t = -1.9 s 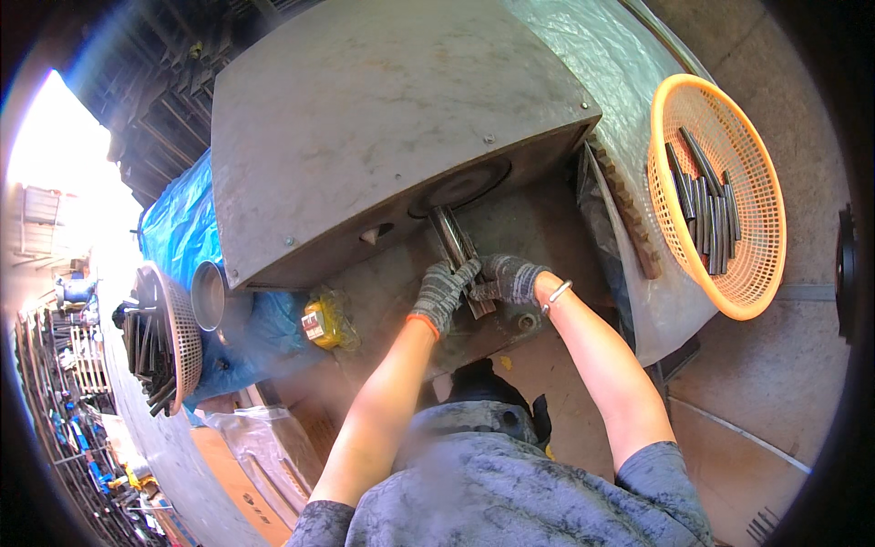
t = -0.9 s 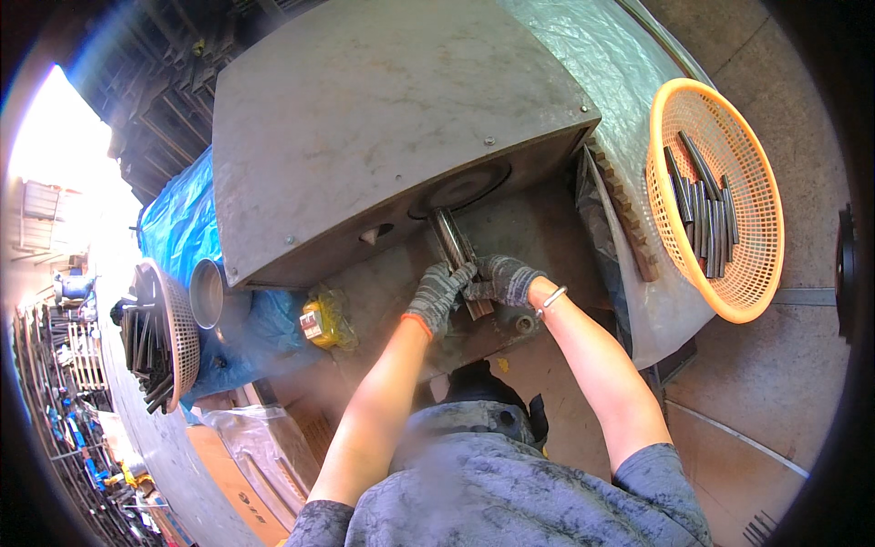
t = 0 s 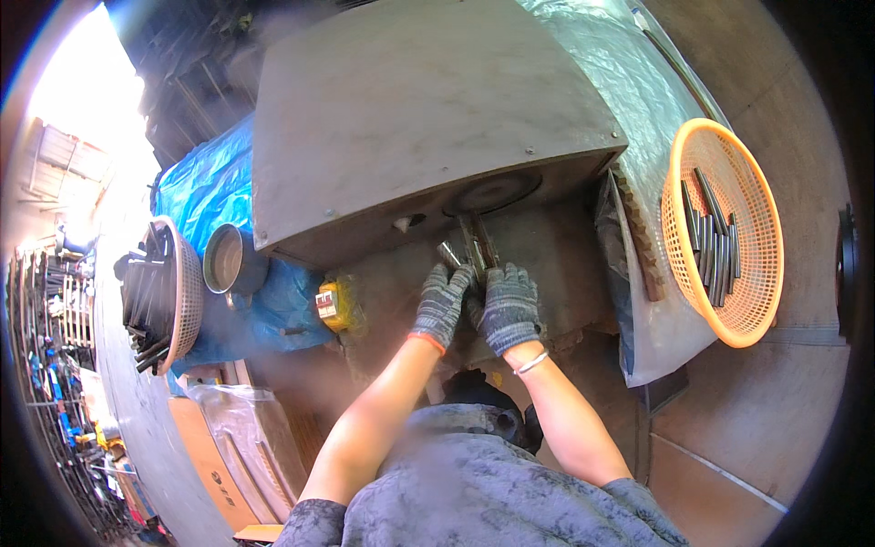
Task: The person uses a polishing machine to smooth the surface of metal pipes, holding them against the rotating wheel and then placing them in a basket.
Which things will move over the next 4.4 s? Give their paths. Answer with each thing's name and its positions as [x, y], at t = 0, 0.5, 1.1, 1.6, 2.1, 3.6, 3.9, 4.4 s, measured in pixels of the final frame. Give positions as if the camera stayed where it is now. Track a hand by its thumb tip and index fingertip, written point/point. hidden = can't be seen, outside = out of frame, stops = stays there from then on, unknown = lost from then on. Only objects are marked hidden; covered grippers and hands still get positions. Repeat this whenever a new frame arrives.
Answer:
short metal pipe: [458, 268] [422, 266] [424, 259] [488, 252] [502, 228] [501, 231] [503, 260] [404, 287]
left hand: [465, 268]/[463, 265] [419, 261]/[433, 265] [422, 254]/[439, 263] [491, 263]/[498, 264] [507, 233]/[511, 236] [510, 220]/[512, 225] [501, 244]/[503, 233] [393, 271]/[386, 242]
right hand: [481, 297]/[490, 276] [424, 299]/[427, 280] [423, 292]/[430, 273] [487, 296]/[488, 280] [505, 259]/[512, 243] [516, 243]/[505, 258] [521, 290]/[508, 299] [416, 325]/[425, 310]

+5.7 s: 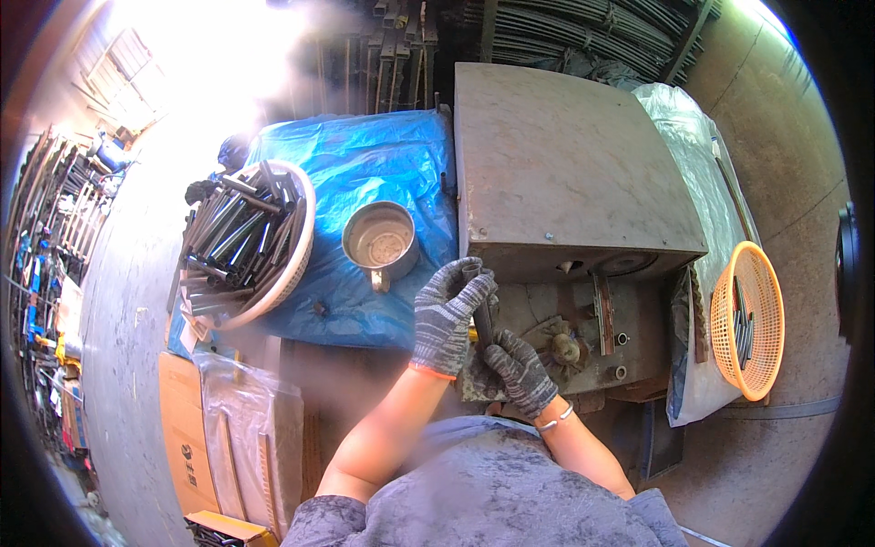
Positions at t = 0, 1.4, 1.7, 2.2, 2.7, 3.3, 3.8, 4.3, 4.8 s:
short metal pipe: [481, 312] [473, 313] [470, 313] [473, 314] [471, 312] [468, 315] [454, 318] [297, 387] [288, 361]
right hand: [487, 353]/[481, 347] [484, 366]/[464, 361] [481, 368]/[469, 364] [488, 367]/[464, 361] [483, 367]/[463, 366] [469, 377]/[462, 369] [453, 378]/[451, 368] [345, 338]/[340, 316] [328, 319]/[324, 304]

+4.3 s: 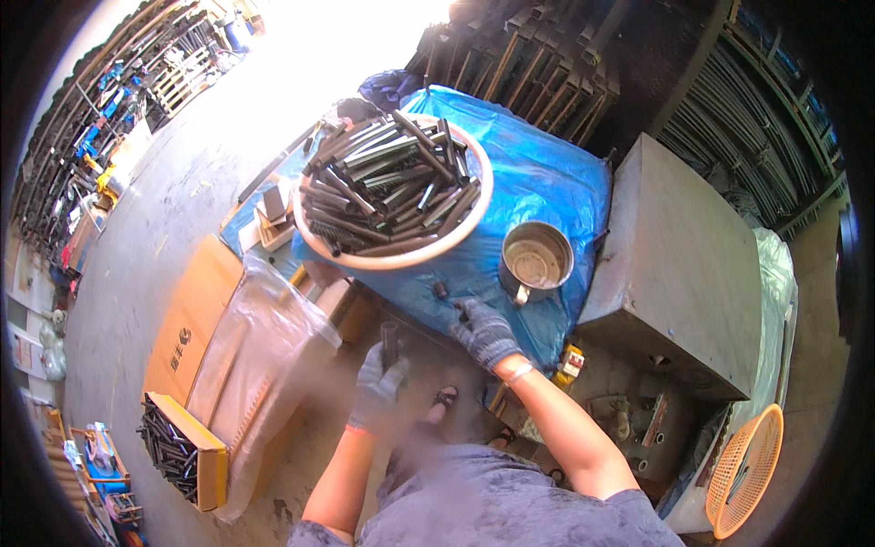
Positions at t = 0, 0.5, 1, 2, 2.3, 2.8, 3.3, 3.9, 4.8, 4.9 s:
short metal pipe: [388, 356] [394, 326] [496, 343] [577, 365] [584, 363] [587, 359] stops
small dark metal plug: [440, 290] [450, 295] [486, 331] [569, 414] [571, 414] [575, 410] [571, 406] [570, 408] [570, 401] [568, 401]
left hand: [407, 364]/[402, 350] [398, 338]/[396, 312] [485, 340]/[503, 324] [588, 319]/[599, 327] [598, 326]/[605, 332] [597, 326]/[607, 330] [592, 325]/[608, 328] [607, 333]/[613, 337] [600, 335]/[605, 335] [598, 338]/[604, 339]
right hand: [454, 329]/[458, 306] [449, 304]/[449, 287] [526, 364]/[530, 346] [569, 419]/[580, 401] [567, 419]/[579, 403] [573, 411]/[583, 397] [568, 410]/[581, 395] [569, 410]/[577, 398] stops

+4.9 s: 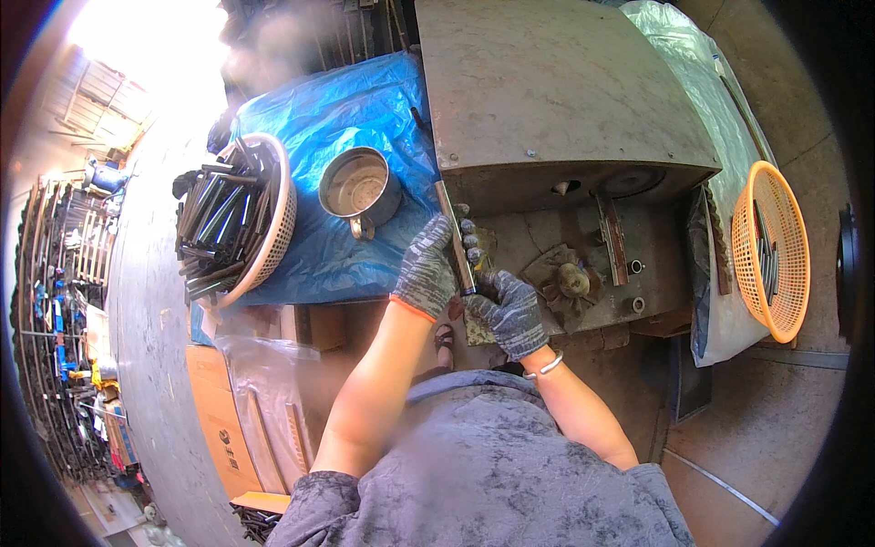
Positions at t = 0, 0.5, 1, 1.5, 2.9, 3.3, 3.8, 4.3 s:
short metal pipe: [455, 238] [460, 238] [460, 240] [463, 240] [453, 244] [412, 249] [368, 275] [354, 289]
small dark metal plug: [470, 294] [466, 298] [468, 298] [471, 301] [463, 298] [438, 301] [396, 313] [383, 324]
left hand: [445, 216]/[465, 211] [447, 219]/[475, 208] [453, 221]/[470, 216] [471, 224]/[479, 217] [454, 235]/[460, 228] [410, 240]/[416, 234] [363, 269]/[374, 265] [342, 285]/[359, 275]
right hand: [468, 300]/[473, 286] [471, 304]/[476, 282] [467, 306]/[475, 286] [467, 307]/[468, 285] [468, 302]/[457, 291] [442, 308]/[430, 294] [395, 319]/[389, 313] [381, 328]/[380, 320]

